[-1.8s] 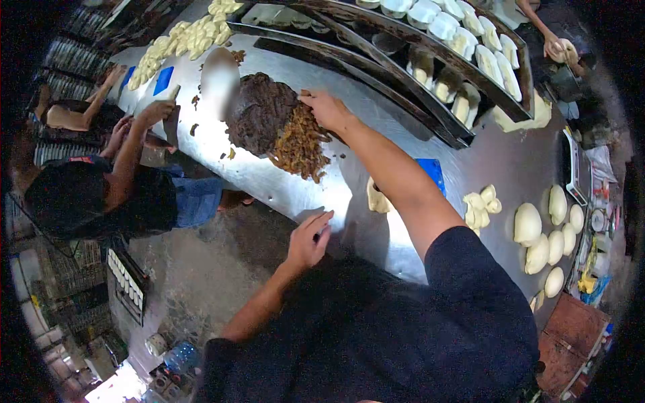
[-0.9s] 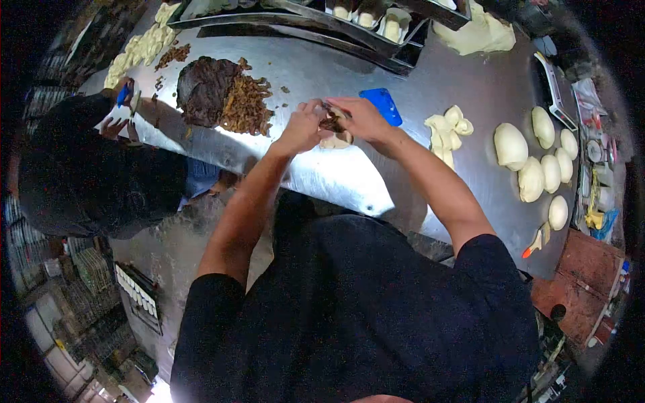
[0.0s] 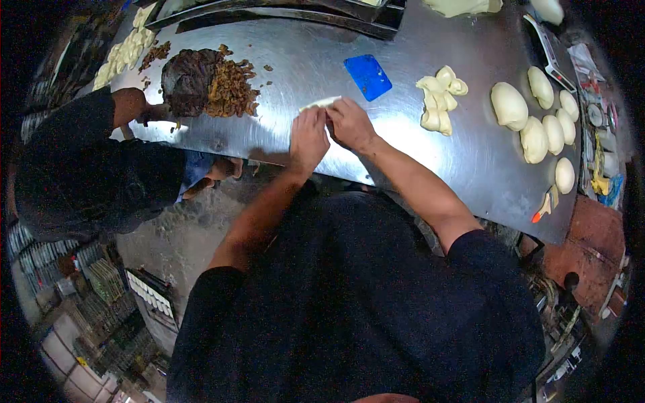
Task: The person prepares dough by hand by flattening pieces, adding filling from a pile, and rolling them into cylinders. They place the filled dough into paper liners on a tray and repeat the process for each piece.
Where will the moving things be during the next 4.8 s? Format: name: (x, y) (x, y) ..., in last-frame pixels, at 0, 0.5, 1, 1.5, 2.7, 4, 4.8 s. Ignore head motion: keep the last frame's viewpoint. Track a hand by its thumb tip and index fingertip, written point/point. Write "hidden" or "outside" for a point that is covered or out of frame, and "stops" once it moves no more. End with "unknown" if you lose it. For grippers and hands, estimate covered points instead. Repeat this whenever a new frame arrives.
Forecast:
pale dough piece: (321, 105) (325, 119) (315, 130) hidden (301, 62) stops
pale dough piece: (435, 121) (435, 121) (435, 121) (445, 120) (255, 125) (382, 46) (320, 103)
left hand: (322, 125)/(323, 110) (324, 138)/(327, 121) (307, 121)/(311, 116) (441, 125)/(431, 106) (253, 133)/(246, 119) (342, 16)/(352, 56) (340, 144)/(333, 116)
right hand: (329, 116)/(330, 113) (333, 129)/(335, 127) (317, 128)/(316, 106) (305, 135)/(310, 112) (306, 77)/(302, 61) (394, 3)/(387, 25) (340, 77)/(331, 77)

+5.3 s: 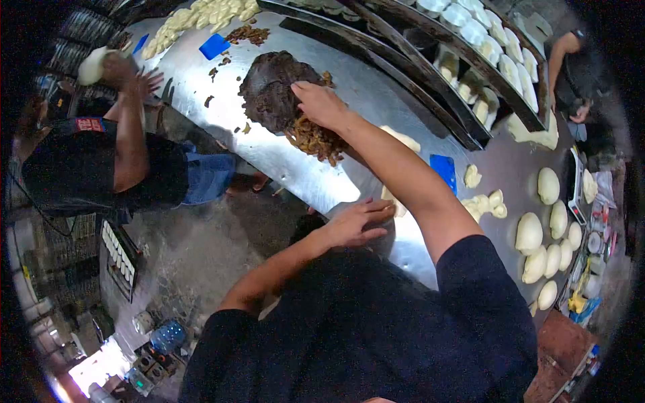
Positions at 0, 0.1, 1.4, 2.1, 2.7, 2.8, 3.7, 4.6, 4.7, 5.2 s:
pale dough piece: (392, 203) (392, 203) (401, 195) (400, 197) (401, 200) (400, 201) (406, 216) hidden hidden hidden
pale dough piece: (465, 207) (465, 207) (465, 207) (465, 207) (465, 207) (465, 207) (465, 207) (483, 205) (476, 199) (470, 228)
lump of dark paste: (295, 91) (295, 92) (404, 186) hidden hidden hidden hidden hidden hidden hidden
left hand: (382, 232)/(392, 208) (377, 229)/(385, 206) (391, 187)/(394, 173) (393, 185)/(399, 177) (399, 181)/(401, 168) (396, 189)/(399, 179) (395, 232)/(405, 222) (472, 234)/(483, 231) (473, 224)/(480, 218) (461, 262)/(462, 262)
right hand: (302, 102)/(301, 90) (296, 99)/(295, 91) (402, 198)/(405, 183) (405, 205)/(405, 187) (407, 189)/(406, 173) (403, 194)/(405, 179) (404, 228)/(405, 225) (391, 194)/(402, 173) (378, 218)/(388, 197) (390, 198)/(401, 178)

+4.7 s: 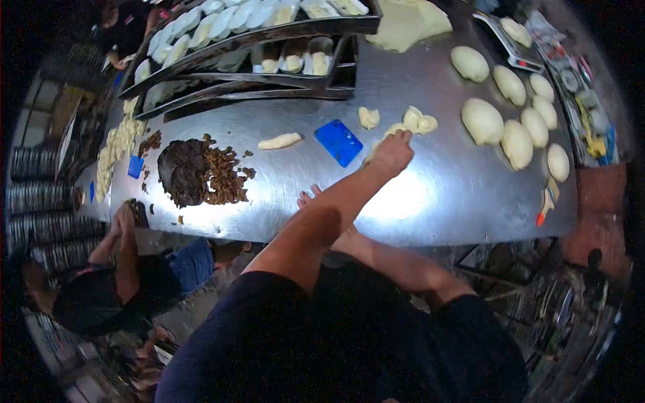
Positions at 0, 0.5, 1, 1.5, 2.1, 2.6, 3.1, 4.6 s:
pale dough piece: hidden hidden (308, 197) (269, 127) stops
pale dough piece: (391, 133) (389, 165) (271, 201) (264, 224) (315, 159) (299, 178) (302, 187) (302, 187)
left hand: (402, 158)/(407, 147) (401, 204)/(405, 202) (279, 207)/(276, 187) (259, 226)/(257, 213) (216, 129)/(271, 152) (313, 206)/(306, 185) (252, 209)/(247, 200) (263, 226)/(257, 215)
right hand: (301, 217)/(296, 194) (295, 194)/(294, 172) (309, 205)/(300, 187) (263, 127)/(262, 122) (315, 121)/(302, 147) (310, 193)/(306, 187) (174, 143)/(172, 136) (246, 169)/(228, 161)

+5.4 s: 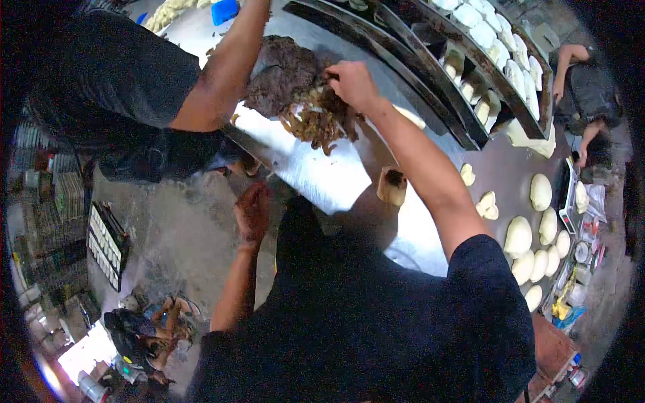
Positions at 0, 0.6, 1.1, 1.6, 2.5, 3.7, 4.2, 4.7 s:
pale dough piece: (392, 187) (392, 187) (392, 192) (397, 195) (390, 211) hidden hidden (404, 91)
pale dough piece: (468, 174) (468, 174) (468, 174) (468, 174) (468, 174) (468, 172) (367, 160) (401, 183)
portion of golden-brown filling: (328, 79) (390, 159) (397, 178) hidden hidden hidden hidden hidden
left hand: (263, 190)/(266, 186) (332, 186)/(335, 179) (393, 184)/(395, 174) (392, 193)/(397, 185) (373, 228)/(378, 224) (465, 182)/(473, 175) (369, 170)/(380, 152) (337, 180)/(344, 170)
right hand: (332, 89)/(328, 79) (399, 164)/(395, 151) (399, 188)/(402, 171) (405, 199)/(408, 191) (395, 225)/(397, 226) (368, 196)/(375, 176) (379, 193)/(386, 169) (409, 101)/(406, 86)

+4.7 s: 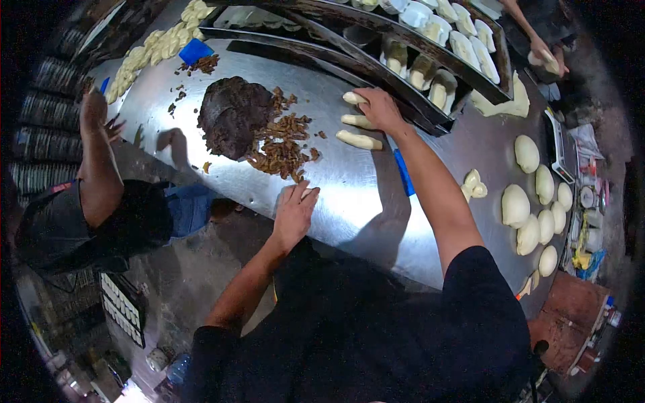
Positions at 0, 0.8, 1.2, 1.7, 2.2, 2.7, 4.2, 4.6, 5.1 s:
pale dough piece: (367, 195) (459, 247) (368, 192) (360, 194) (360, 194) (372, 182) (365, 197) (366, 201) (368, 202)
lump of dark paste: hidden hidden hidden hidden (237, 97) hidden (365, 187) hidden hidden
portion of golden-brown filling: hidden hidden hidden hidden hidden hidden (339, 141) (359, 181) (369, 184)
left hand: (310, 204)/(314, 192) (456, 179)/(454, 233) (356, 176)/(353, 167) (315, 234)/(314, 220) (254, 222)/(255, 216) (358, 194)/(361, 176) (305, 202)/(307, 193) (351, 185)/(352, 173) (359, 183)/(355, 170)
right hand: (362, 107)/(355, 93) (515, 233)/(476, 240) (373, 222)/(372, 209) (307, 128)/(308, 114) (244, 97)/(244, 96) (367, 203)/(365, 182) (348, 146)/(341, 133) (376, 202)/(364, 183) (373, 189)/(367, 171)

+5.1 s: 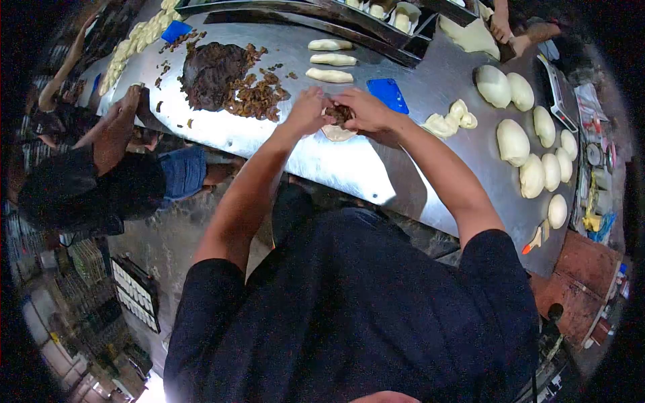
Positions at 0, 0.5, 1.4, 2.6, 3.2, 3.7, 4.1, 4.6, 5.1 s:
pale dough piece: (339, 127) (340, 121) (350, 141) (331, 139) (322, 88) stops
pale dough piece: (439, 125) (439, 125) (439, 125) (439, 125) (439, 125) (442, 128) (306, 152) (393, 61) (335, 116)
left hand: (332, 114)/(326, 101) (334, 134)/(333, 118) (344, 165)/(346, 159) (283, 130)/(286, 124) (353, 120)/(360, 113) (426, 141)/(433, 133) (299, 149)/(297, 138) (359, 39)/(374, 66) (299, 84)/(321, 104)
right hand: (344, 115)/(335, 99) (348, 130)/(348, 122) (355, 152)/(354, 149) (342, 147)/(335, 133) (461, 123)/(473, 114) (450, 134)/(448, 115) (412, 126)/(418, 107) (414, 49)/(405, 58) (355, 138)/(350, 134)

